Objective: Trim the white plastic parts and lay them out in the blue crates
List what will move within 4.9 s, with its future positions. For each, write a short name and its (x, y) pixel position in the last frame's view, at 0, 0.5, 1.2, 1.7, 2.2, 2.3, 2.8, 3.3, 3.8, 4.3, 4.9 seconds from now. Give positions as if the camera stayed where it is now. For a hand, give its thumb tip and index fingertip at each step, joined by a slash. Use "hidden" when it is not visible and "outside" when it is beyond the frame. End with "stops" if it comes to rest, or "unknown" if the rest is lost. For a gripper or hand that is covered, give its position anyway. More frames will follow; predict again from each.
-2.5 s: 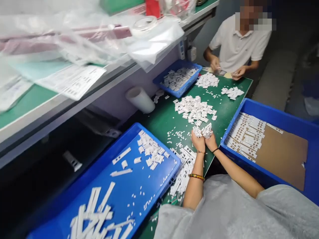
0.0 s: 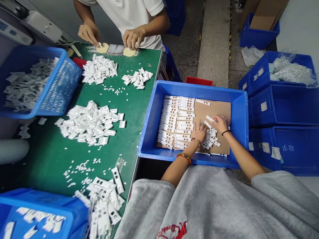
white plastic strip with holes: (210, 119) (210, 119) (202, 112) (200, 106) (202, 104) stops
white plastic strip with holes: hidden hidden hidden hidden hidden (203, 127) (207, 122) (205, 121) (204, 117) stops
left hand: (206, 133)/(208, 129) (207, 132)/(209, 129) (202, 129)/(205, 128) (201, 128)/(203, 128) (197, 128)/(199, 126) (198, 129)/(200, 129) (198, 128)/(201, 127) (201, 131)/(202, 128) (199, 124)/(201, 122) (198, 124)/(200, 124) (208, 130)/(207, 128)
right hand: (211, 121)/(212, 118) (212, 119)/(213, 117) (203, 113)/(204, 110) (202, 108)/(203, 105) (201, 115)/(202, 112) (203, 122)/(203, 119) (207, 123)/(207, 120) (205, 122)/(205, 119) stops

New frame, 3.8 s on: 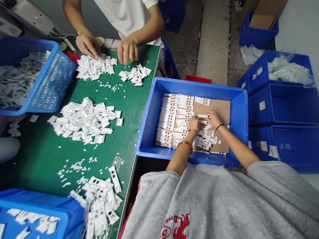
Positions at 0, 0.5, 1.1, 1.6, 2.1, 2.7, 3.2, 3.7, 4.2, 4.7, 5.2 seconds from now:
white plastic strip with holes: (204, 116) (204, 117) (203, 117) (201, 109) stops
white plastic strip with holes: hidden hidden hidden hidden hidden (208, 122) (206, 123) (205, 121) (204, 120) (201, 115) (201, 113)
left hand: (199, 122)/(201, 121) (198, 123)/(199, 123) (207, 129)/(207, 127) (201, 132)/(203, 129) (202, 132)/(200, 129) (198, 128)/(199, 127) (198, 126)/(200, 124) (200, 124)/(199, 124) (197, 123)/(198, 124) (204, 133)/(202, 130) (202, 133)/(201, 130)
right hand: (204, 118)/(204, 114) (203, 118)/(203, 115) (203, 120)/(203, 116) (201, 111)/(202, 108) (203, 119)/(203, 116) (212, 124)/(212, 121) (209, 123)/(210, 121) (208, 122)/(209, 119) (206, 122)/(207, 119) (202, 117)/(202, 114) (203, 116)/(204, 113)

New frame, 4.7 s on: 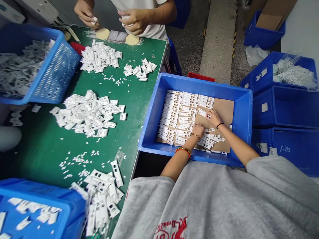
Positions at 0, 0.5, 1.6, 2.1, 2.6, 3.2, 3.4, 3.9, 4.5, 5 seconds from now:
white plastic strip with holes: hidden hidden (209, 126) (209, 125) (209, 125) (207, 124) (203, 117) stops
left hand: (206, 132)/(204, 129) (204, 132)/(203, 129) (206, 130)/(204, 128) (203, 129)/(202, 128) (204, 129)/(202, 127) (200, 124)/(201, 123) (201, 125)/(201, 125) (209, 135)/(208, 132) (203, 128)/(202, 126) (204, 128)/(202, 125)
right hand: (204, 116)/(205, 113) (206, 114)/(207, 111) (210, 127)/(209, 124) (209, 125)/(209, 122) (209, 126)/(209, 123) (206, 126)/(206, 122) (202, 120)/(202, 116) (213, 135)/(213, 133) (207, 126)/(208, 122) (208, 126)/(208, 123)

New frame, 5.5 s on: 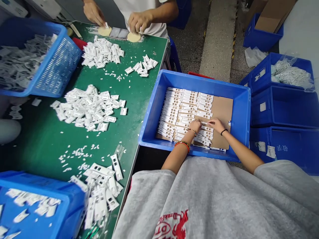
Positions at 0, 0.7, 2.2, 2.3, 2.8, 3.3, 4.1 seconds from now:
left hand: (203, 127)/(202, 125) (199, 130)/(197, 127) (202, 133)/(201, 130) (202, 133)/(201, 130) (198, 133)/(197, 130) (195, 128)/(195, 126) (198, 135)/(198, 132)
right hand: (206, 124)/(206, 121) (202, 123)/(202, 120) (208, 130)/(208, 126) (208, 130)/(208, 126) (205, 129)/(206, 126) (204, 131)/(204, 128) (211, 138)/(211, 135)

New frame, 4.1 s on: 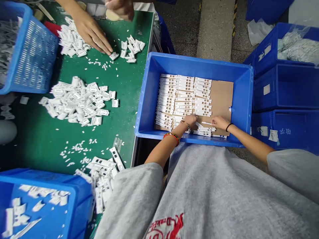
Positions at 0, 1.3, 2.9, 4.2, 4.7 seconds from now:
left hand: (197, 124)/(197, 121) (196, 122)/(195, 118) (210, 129)/(209, 127) (223, 125)/(222, 120) (219, 129)/(218, 124)
right hand: (211, 125)/(211, 123) (204, 121)/(204, 117) (213, 128)/(213, 123) (223, 118)/(225, 115) (222, 119)/(224, 116)

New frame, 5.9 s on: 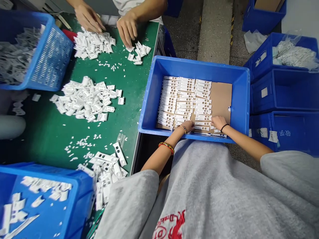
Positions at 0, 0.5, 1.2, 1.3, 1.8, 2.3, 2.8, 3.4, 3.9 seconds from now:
left hand: (196, 130)/(195, 127) (196, 130)/(194, 127) (194, 128)/(192, 125) (194, 128)/(192, 125) (194, 126)/(192, 123) (194, 128)/(195, 118) stops
right hand: (210, 125)/(210, 122) (209, 123)/(210, 120) (208, 129)/(209, 126) (209, 130)/(210, 127) (209, 127)/(209, 124) (209, 120)/(210, 116) (206, 119)/(207, 114) stops

